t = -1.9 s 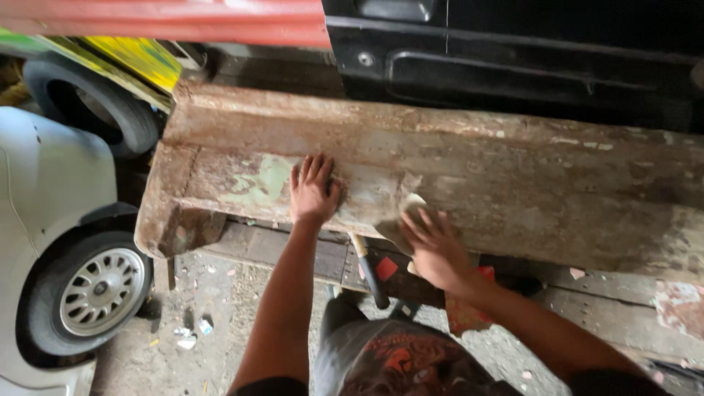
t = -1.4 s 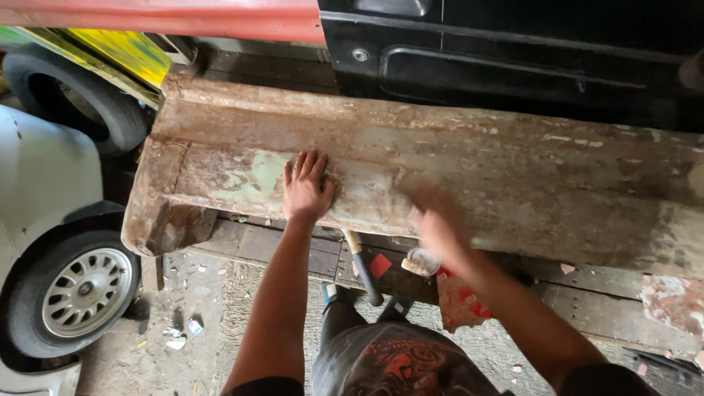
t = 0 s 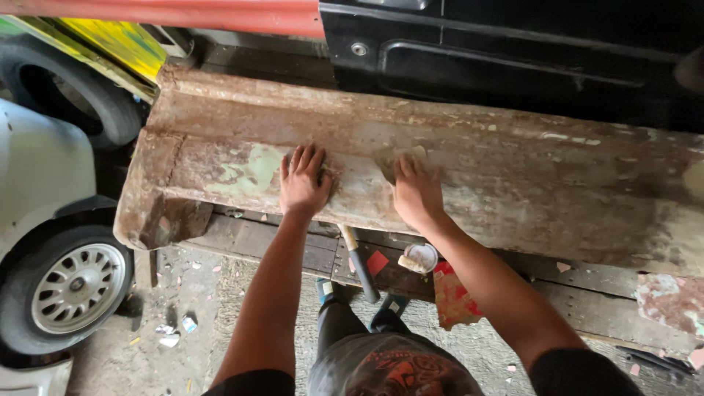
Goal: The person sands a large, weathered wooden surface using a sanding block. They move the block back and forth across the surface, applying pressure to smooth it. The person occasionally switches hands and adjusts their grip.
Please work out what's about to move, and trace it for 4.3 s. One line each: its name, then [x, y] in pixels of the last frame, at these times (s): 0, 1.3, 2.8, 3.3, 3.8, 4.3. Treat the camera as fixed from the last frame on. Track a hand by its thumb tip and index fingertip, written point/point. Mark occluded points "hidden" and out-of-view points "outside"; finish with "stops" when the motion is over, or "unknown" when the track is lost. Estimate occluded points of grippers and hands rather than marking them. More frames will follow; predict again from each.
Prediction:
folded piece of sandpaper: [400, 163] [488, 188] [515, 194] [441, 188] [437, 150] [416, 141]
left hand: [327, 175]/[321, 149] [385, 197]/[375, 159] [388, 195]/[381, 159] [390, 189]/[378, 154] [392, 174]/[382, 143] [383, 158]/[372, 125]
right hand: [396, 195]/[397, 168] [469, 216]/[478, 192] [506, 214]/[518, 190] [449, 208]/[447, 192] [432, 162]/[438, 151] [418, 155]/[419, 144]

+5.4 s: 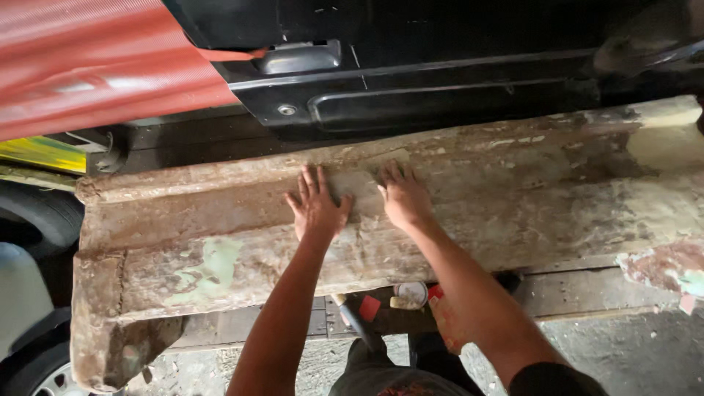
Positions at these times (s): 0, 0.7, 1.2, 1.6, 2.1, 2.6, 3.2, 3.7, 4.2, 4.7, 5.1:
folded piece of sandpaper: [387, 164] [419, 173] [388, 162] [482, 135] [461, 138] [465, 139] [459, 143] [460, 138] [488, 143] [460, 164] [436, 179]
right hand: [393, 187]/[394, 176] [411, 187]/[414, 182] [391, 181]/[390, 172] [467, 161]/[465, 152] [452, 156]/[461, 130] [466, 164]/[467, 139] [455, 169]/[459, 144] [452, 164]/[459, 144] [468, 159]/[473, 143] [455, 187]/[454, 179] [437, 200]/[431, 192]

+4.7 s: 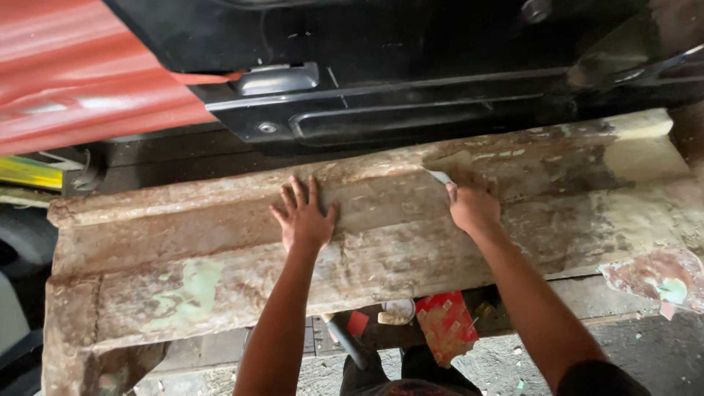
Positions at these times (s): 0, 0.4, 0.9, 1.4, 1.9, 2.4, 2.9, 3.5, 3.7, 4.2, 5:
folded piece of sandpaper: [450, 169] [426, 185] [416, 178] [386, 189] [407, 199] [436, 176] [427, 152] [454, 130] [453, 132] [456, 141] [469, 160]
left hand: [336, 204]/[309, 176] [336, 204]/[310, 174] [336, 202]/[311, 174] [340, 204]/[313, 175] [335, 205]/[309, 176] [392, 196]/[369, 167] stops
right hand: [445, 192]/[445, 184] [428, 206]/[422, 197] [419, 189]/[418, 193] [391, 209]/[383, 203] [435, 227]/[429, 210] [448, 195]/[441, 191] [436, 165]/[438, 148] [454, 162]/[453, 149] [451, 168]/[449, 160] [452, 174]/[448, 165] [469, 179]/[468, 174]

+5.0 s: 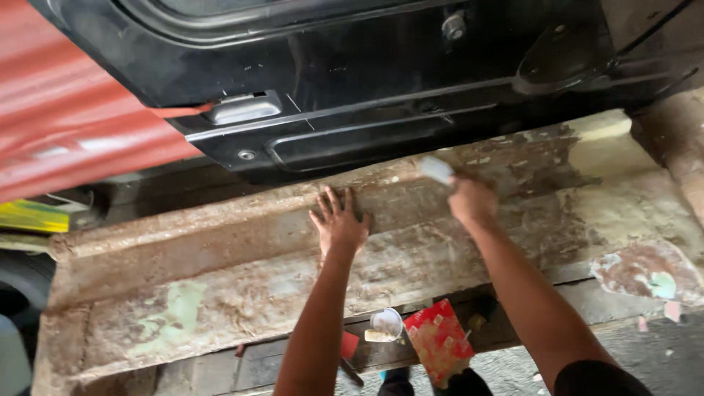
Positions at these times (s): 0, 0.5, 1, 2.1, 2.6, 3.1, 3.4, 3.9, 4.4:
folded piece of sandpaper: [442, 171] [465, 164] [444, 173] [380, 233] [416, 233] [415, 246] [475, 211] [460, 217] [441, 212]
left hand: [367, 211]/[344, 184] [367, 210]/[344, 184] [365, 211]/[342, 185] [362, 208]/[342, 184] [360, 208]/[342, 184] [364, 209]/[344, 184] [364, 209]/[345, 183] [365, 209]/[348, 179] [382, 221]/[370, 195]
right hand: [444, 187]/[443, 184] [457, 197]/[460, 204] [433, 193]/[444, 196] [385, 228]/[393, 237] [408, 241]/[415, 240] [419, 252]/[429, 262] [461, 213]/[471, 234] [446, 217]/[455, 229] [429, 215]/[442, 234]

